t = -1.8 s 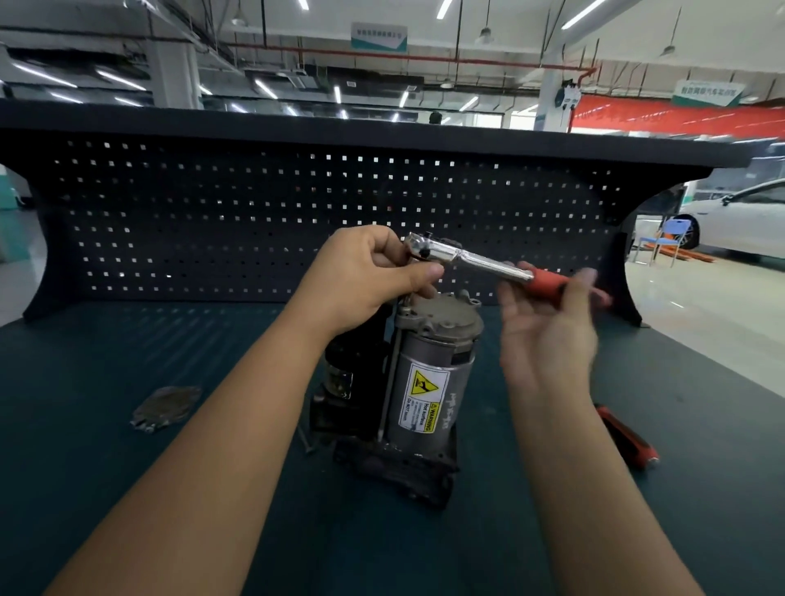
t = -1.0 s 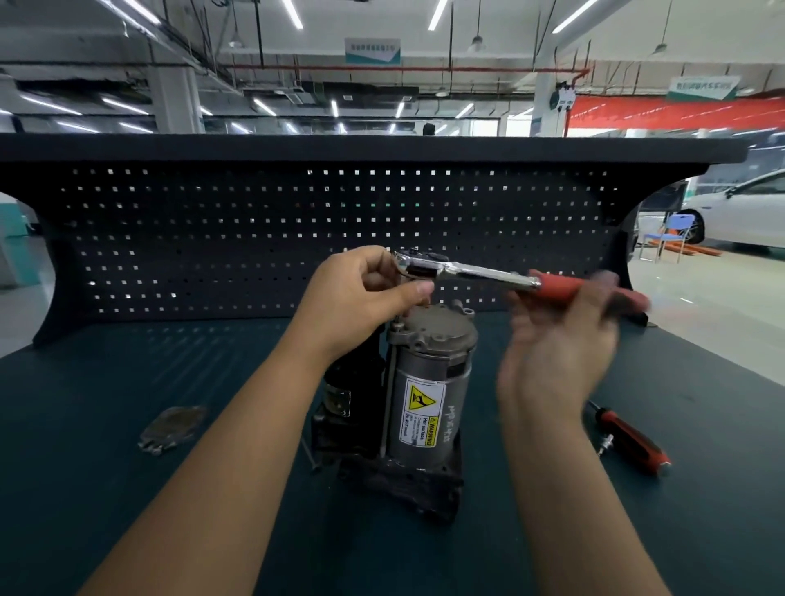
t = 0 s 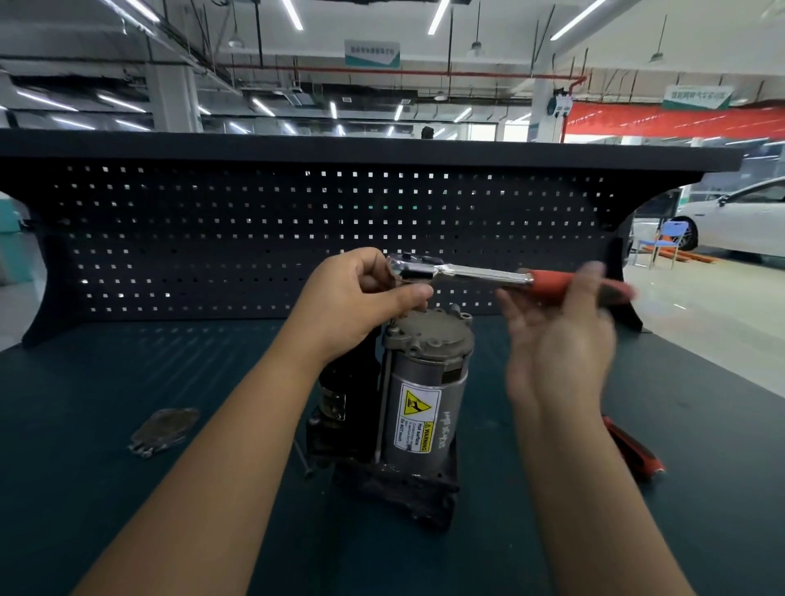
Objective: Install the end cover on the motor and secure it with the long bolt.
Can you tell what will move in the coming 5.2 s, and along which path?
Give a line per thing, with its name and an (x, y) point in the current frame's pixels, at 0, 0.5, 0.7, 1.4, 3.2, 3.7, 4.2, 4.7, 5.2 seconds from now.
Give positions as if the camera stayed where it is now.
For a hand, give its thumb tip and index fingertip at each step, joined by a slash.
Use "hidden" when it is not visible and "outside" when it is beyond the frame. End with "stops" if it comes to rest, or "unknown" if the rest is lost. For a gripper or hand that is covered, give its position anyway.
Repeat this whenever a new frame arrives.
ratchet wrench with red and black handle: (518, 279) (505, 280) (555, 299) (541, 275) (504, 303) (480, 271) (476, 297) (541, 269) (552, 271)
left hand: (436, 292)/(411, 287) (448, 286)/(421, 290) (451, 294)/(419, 280) (431, 296)/(422, 283) (432, 292)/(410, 297) (416, 286)/(406, 294) (435, 289)/(405, 302) (443, 283)/(414, 287) (436, 281)/(398, 293)
right hand: (583, 264)/(559, 275) (564, 267)/(539, 279) (622, 295)/(601, 292) (620, 251)/(600, 264) (426, 301)/(459, 268) (498, 262)/(486, 262) (436, 293)/(461, 261) (555, 251)/(569, 253) (592, 256)/(602, 251)

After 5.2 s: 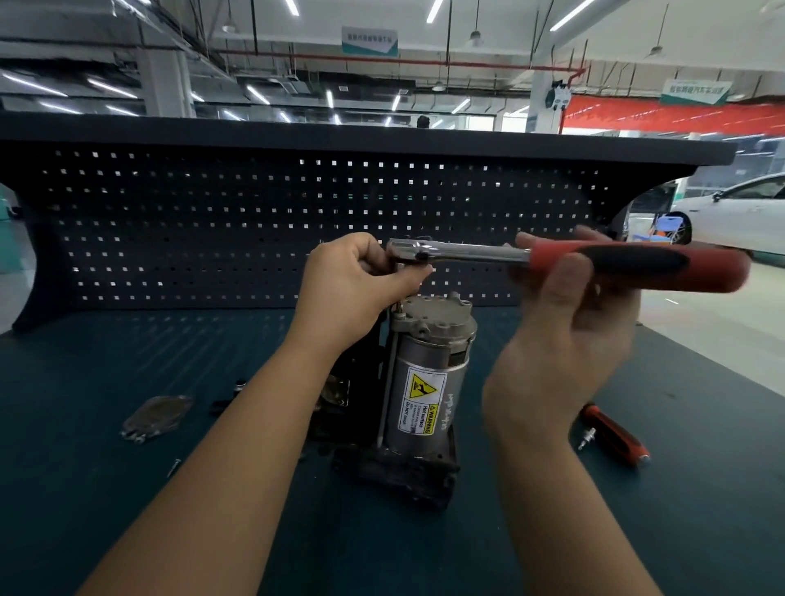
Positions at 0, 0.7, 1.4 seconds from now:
ratchet wrench with red and black handle: (540, 257) (470, 283) (511, 260)
left hand: (427, 268)/(389, 280) (436, 282)/(404, 285) (422, 271)/(395, 280)
right hand: (577, 242)/(588, 238) (426, 278)/(450, 245) (530, 256)/(536, 253)

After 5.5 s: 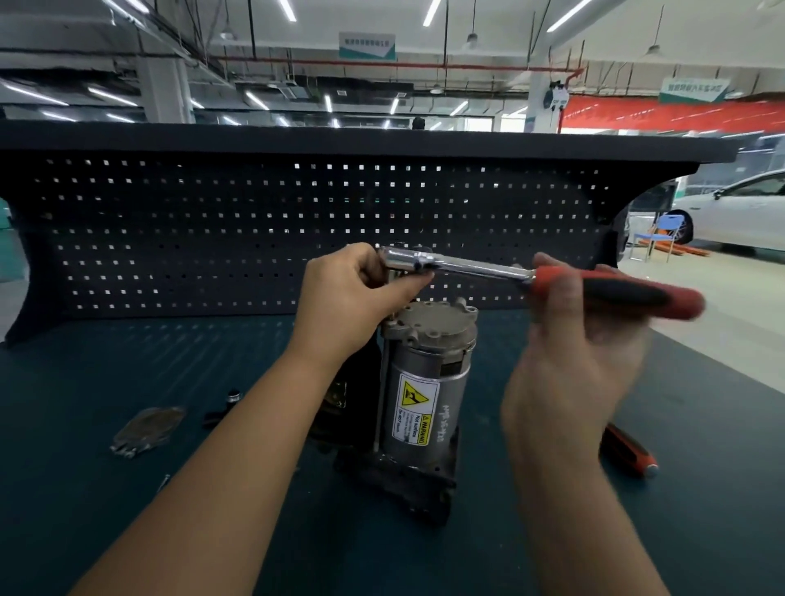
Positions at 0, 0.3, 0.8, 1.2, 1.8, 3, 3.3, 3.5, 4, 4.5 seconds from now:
ratchet wrench with red and black handle: (535, 278) (504, 277) (513, 287) (544, 297) (496, 271) (539, 308) (490, 272) (528, 280) (517, 288) (534, 219)
gray and black compressor motor assembly: (390, 404) (390, 404) (390, 404) (390, 404) (390, 404) (390, 404) (390, 404) (390, 404) (407, 408) (398, 410)
left hand: (428, 275)/(388, 286) (440, 277)/(396, 291) (425, 282)/(385, 294) (445, 278)/(407, 277) (441, 274)/(404, 283) (427, 279)/(408, 288) (431, 276)/(411, 287) (434, 279)/(417, 288) (428, 364)/(441, 280) (417, 368)/(431, 279)
right hand: (569, 279)/(595, 269) (536, 273)/(525, 269) (548, 287)/(541, 286) (575, 291)/(614, 298) (527, 267)/(512, 265) (582, 313)/(623, 316) (524, 270)/(512, 266) (566, 281)/(568, 275) (566, 269)/(582, 275) (576, 192)/(600, 205)

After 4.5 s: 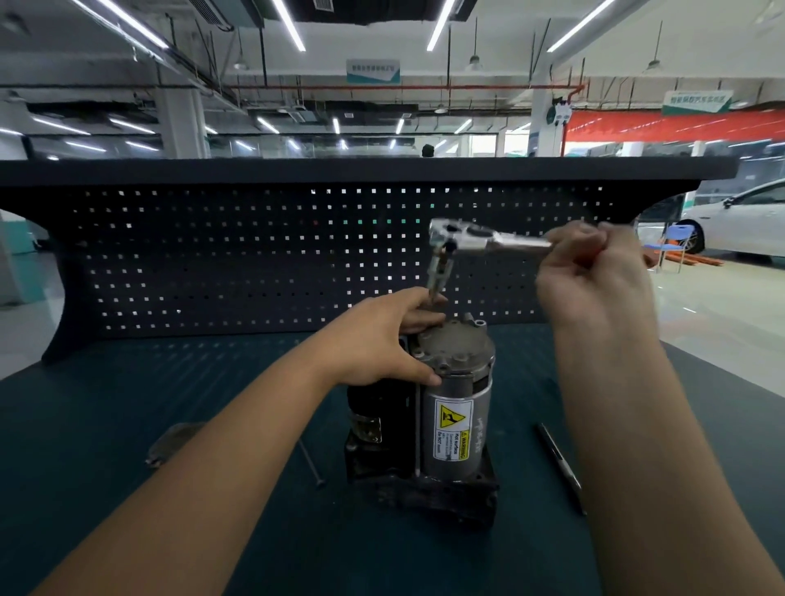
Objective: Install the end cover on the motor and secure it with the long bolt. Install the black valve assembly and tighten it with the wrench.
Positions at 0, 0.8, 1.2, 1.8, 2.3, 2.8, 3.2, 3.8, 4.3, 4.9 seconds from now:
ratchet wrench with red and black handle: (540, 245) (549, 395) (569, 489) (578, 562) (512, 500) (534, 458) (547, 459) (551, 460) (557, 470) (554, 473)
gray and black compressor motor assembly: (421, 420) (420, 427) (423, 451) (435, 541) (409, 480) (400, 444) stops
long steel bolt: (308, 460) (308, 460) (308, 460) (308, 460) (308, 460) (308, 460) (310, 455) (303, 478) outside (496, 571)
left hand: (436, 382)/(447, 299) (454, 409)/(438, 308) (485, 490)/(436, 349) outside/(457, 487) (459, 574)/(429, 464) (453, 513)/(430, 425) (331, 471)/(300, 493) (307, 503)/(328, 523) outside outside
right hand: (577, 220)/(598, 233) (516, 365)/(510, 378) (547, 449)/(546, 468) (508, 564)/(500, 531) (466, 513)/(465, 488) (530, 429)/(520, 436) (552, 429)/(542, 436) (553, 432)/(546, 433) (559, 441)/(554, 446) (557, 443)/(552, 447)

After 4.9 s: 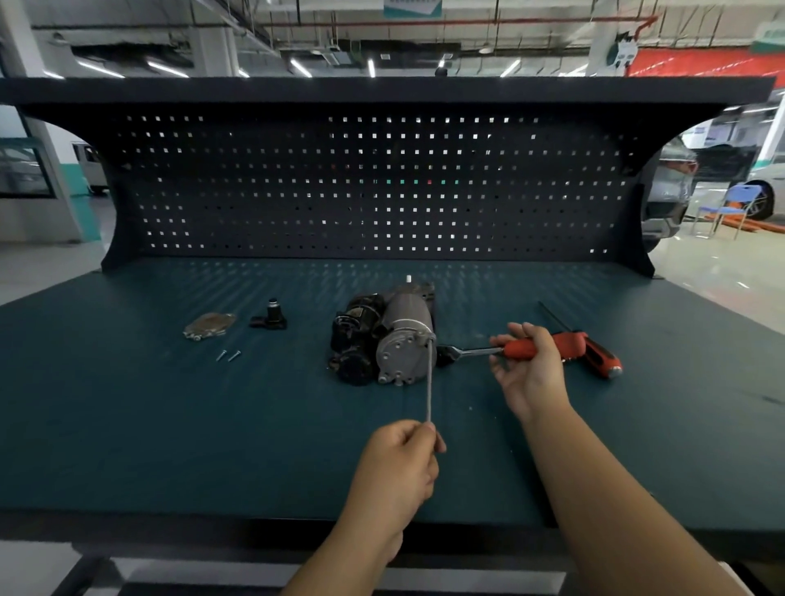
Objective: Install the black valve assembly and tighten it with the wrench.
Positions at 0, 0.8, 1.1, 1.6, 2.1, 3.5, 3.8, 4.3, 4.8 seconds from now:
ratchet wrench with red and black handle: (509, 350) (496, 340) (468, 316) (463, 339) (458, 343) (467, 328) (550, 295) (504, 307) (492, 298)
long steel bolt: (429, 382) (425, 316) (424, 311) (424, 313) (425, 317) (421, 305) stops
left hand: (426, 427)/(438, 455) (437, 346)/(445, 358) (438, 341)/(443, 351) (439, 339)/(443, 349) (437, 341)/(451, 353) (435, 340)/(452, 343) (436, 345)/(456, 347) stops
right hand: (515, 328)/(509, 328) (492, 312)/(493, 314) (438, 280)/(450, 282) (420, 309)/(432, 312) (421, 307)/(431, 309) (447, 261)/(441, 291) (606, 196)/(551, 234) (565, 223)/(514, 259) (552, 208)/(501, 248)

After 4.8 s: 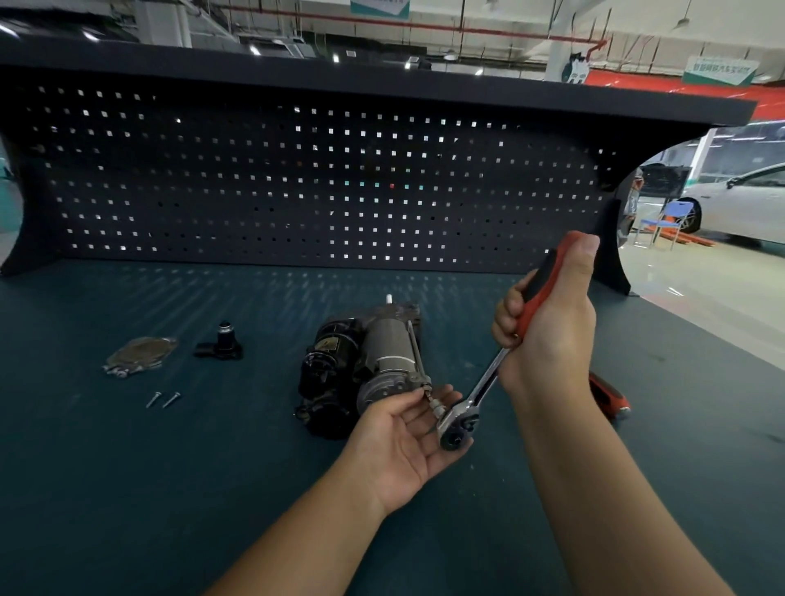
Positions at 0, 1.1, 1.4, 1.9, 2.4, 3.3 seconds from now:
ratchet wrench with red and black handle: (510, 344) (447, 338) (437, 339) (528, 402) (519, 363) (537, 381)
left hand: (435, 398)/(462, 399) (441, 401)/(454, 422) (441, 416)/(448, 418) (443, 410)/(466, 421) (441, 414)/(460, 419) (442, 409)/(455, 414)
right hand: (590, 237)/(523, 282) (474, 213)/(445, 274) (424, 221)/(422, 274) (588, 342)/(574, 377) (540, 272)/(548, 306) (569, 312)/(568, 341)

